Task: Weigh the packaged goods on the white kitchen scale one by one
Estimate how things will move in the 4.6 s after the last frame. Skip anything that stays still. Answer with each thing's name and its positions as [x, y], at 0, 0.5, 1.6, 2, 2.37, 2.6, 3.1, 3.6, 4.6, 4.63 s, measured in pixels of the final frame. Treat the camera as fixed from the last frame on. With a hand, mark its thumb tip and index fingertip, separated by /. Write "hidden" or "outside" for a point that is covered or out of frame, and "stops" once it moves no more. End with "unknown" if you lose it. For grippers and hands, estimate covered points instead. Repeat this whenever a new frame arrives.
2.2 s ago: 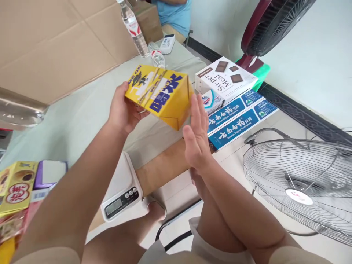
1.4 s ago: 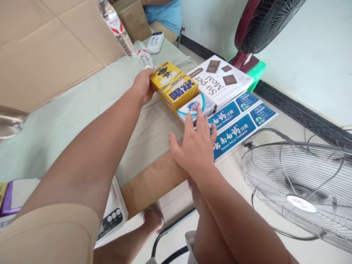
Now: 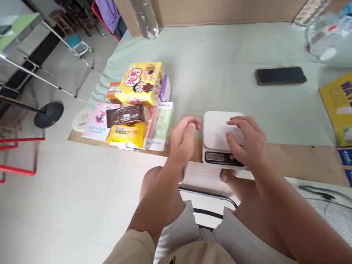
brown wrapped snack bar: [127, 115] [109, 122] [227, 131] [226, 130] [266, 124] [260, 131] [255, 136] stops
yellow soap packet: [127, 135] [127, 135] [127, 135] [127, 135] [127, 135] [127, 135] [127, 135] [127, 135] [222, 126] [227, 125]
left hand: [193, 122]/[200, 126] [63, 148]/[99, 152] [210, 124]/[210, 128] [211, 125]/[212, 121] [214, 129]/[213, 124] [207, 127]/[206, 122] [207, 125]/[209, 130] [68, 121]/[98, 135] [149, 135]/[158, 153] [160, 134]/[167, 151]
right hand: [228, 132]/[224, 124] [142, 127]/[133, 116] [244, 139]/[244, 130] [230, 145]/[235, 132] [256, 137]/[264, 127] [261, 136]/[265, 129] [264, 137]/[259, 132] [175, 145]/[168, 135] [222, 137]/[228, 126] [228, 136]/[234, 127]

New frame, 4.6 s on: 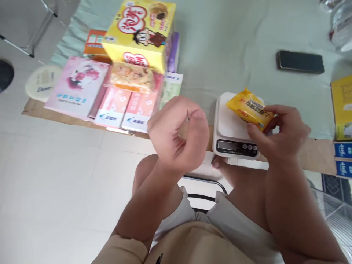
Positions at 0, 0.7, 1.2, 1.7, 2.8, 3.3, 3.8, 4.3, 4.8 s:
yellow soap packet: [250, 109] [255, 112] [250, 110] [246, 112] [276, 119] [281, 121] [270, 122] [270, 122] [275, 123]
left hand: [193, 106]/[197, 134] [259, 128]/[269, 119] [259, 135]/[261, 118] [265, 134]/[291, 96] [258, 120]/[269, 91] [257, 118]/[263, 92] [253, 114]/[252, 93] [256, 114]/[254, 93] [232, 117]/[228, 96]
right hand: [246, 123]/[259, 112] [267, 128]/[267, 116] [259, 128]/[259, 119] [247, 128]/[257, 108] [278, 122]/[286, 114] [285, 124]/[297, 113] [284, 123]/[288, 114] [276, 122]/[278, 118] [276, 139]/[282, 139]

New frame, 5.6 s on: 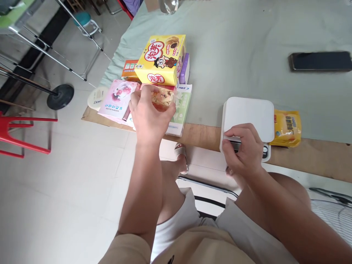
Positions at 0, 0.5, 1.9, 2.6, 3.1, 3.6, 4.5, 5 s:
clear-wrapped pastry bar: [163, 98] [242, 117] [301, 162] [291, 155] [292, 154] stops
pink floral carton: [169, 89] [169, 89] [169, 89] [169, 89] [169, 89] [169, 89] [169, 89] [171, 110]
left hand: [176, 104]/[159, 92] [255, 130]/[243, 111] [257, 125]/[249, 114] [252, 124]/[244, 110] [253, 122]/[246, 110] [253, 120]/[251, 110] [165, 123]/[164, 117] [182, 135]/[181, 129]
right hand: [226, 138]/[223, 138] [253, 132]/[254, 122] [303, 165]/[308, 159] [284, 162]/[292, 145] [287, 157]/[286, 152] [295, 157]/[302, 146] [185, 140]/[180, 127] [176, 145]/[172, 123]

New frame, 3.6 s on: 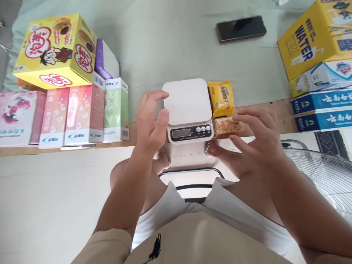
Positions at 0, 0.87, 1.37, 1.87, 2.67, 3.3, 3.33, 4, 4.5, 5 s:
pink floral carton: [84, 112] [84, 112] [95, 119] [146, 70] [296, 65] [284, 61] [284, 61] [285, 63] [280, 71] [280, 71]
left hand: [166, 112]/[172, 99] [92, 137]/[91, 129] [108, 147]/[108, 140] [196, 178]/[190, 146] [290, 79]/[284, 71] [283, 79]/[286, 67] [283, 78]/[286, 67] [281, 88]/[286, 76] [289, 70]/[295, 72] [149, 115]/[154, 110]
right hand: [230, 132]/[231, 120] [125, 148]/[116, 135] [118, 156]/[103, 133] [186, 136]/[179, 133] [310, 109]/[311, 94] [315, 109]/[323, 101] [312, 109]/[321, 101] [297, 115]/[299, 105] [331, 109]/[335, 97] [220, 119]/[217, 111]

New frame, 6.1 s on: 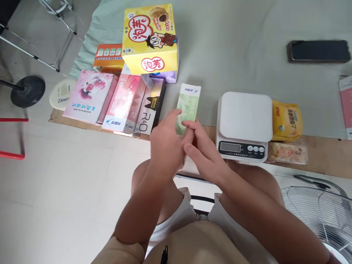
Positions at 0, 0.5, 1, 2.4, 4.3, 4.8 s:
green floral carton: [188, 108] [247, 98] [261, 112] outside outside outside
left hand: [188, 128]/[184, 113] [250, 143]/[241, 110] [261, 134]/[259, 115] outside outside [322, 97]/[303, 112]
right hand: [183, 144]/[178, 125] [250, 144]/[248, 106] [291, 142]/[294, 115] outside outside outside

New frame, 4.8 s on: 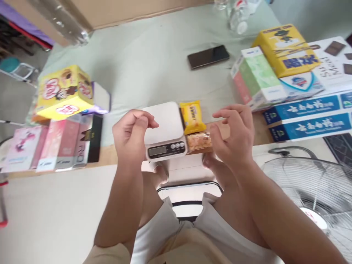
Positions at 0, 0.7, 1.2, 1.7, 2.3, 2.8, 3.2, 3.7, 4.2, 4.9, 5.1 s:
pink floral carton: [59, 143] [59, 143] [62, 142] [61, 146] [40, 164] [105, 123] [156, 120] [157, 116] [187, 84] [227, 86] [227, 87]
left hand: [148, 113]/[154, 122] [27, 153]/[34, 157] [23, 162]/[33, 161] [34, 161]/[46, 153] outside/[21, 173] [52, 175]/[78, 141] [145, 145]/[152, 126] [152, 130]/[155, 125] [201, 112]/[193, 94] [234, 102]/[229, 86] [237, 104]/[232, 92]
right hand: [213, 125]/[211, 118] [86, 178]/[71, 173] [75, 177]/[56, 172] [65, 178]/[52, 180] [48, 201]/[27, 208] [120, 168]/[90, 169] [161, 151]/[150, 147] [162, 149]/[155, 132] [200, 132]/[187, 114] [244, 132]/[246, 112] [238, 134]/[240, 114]

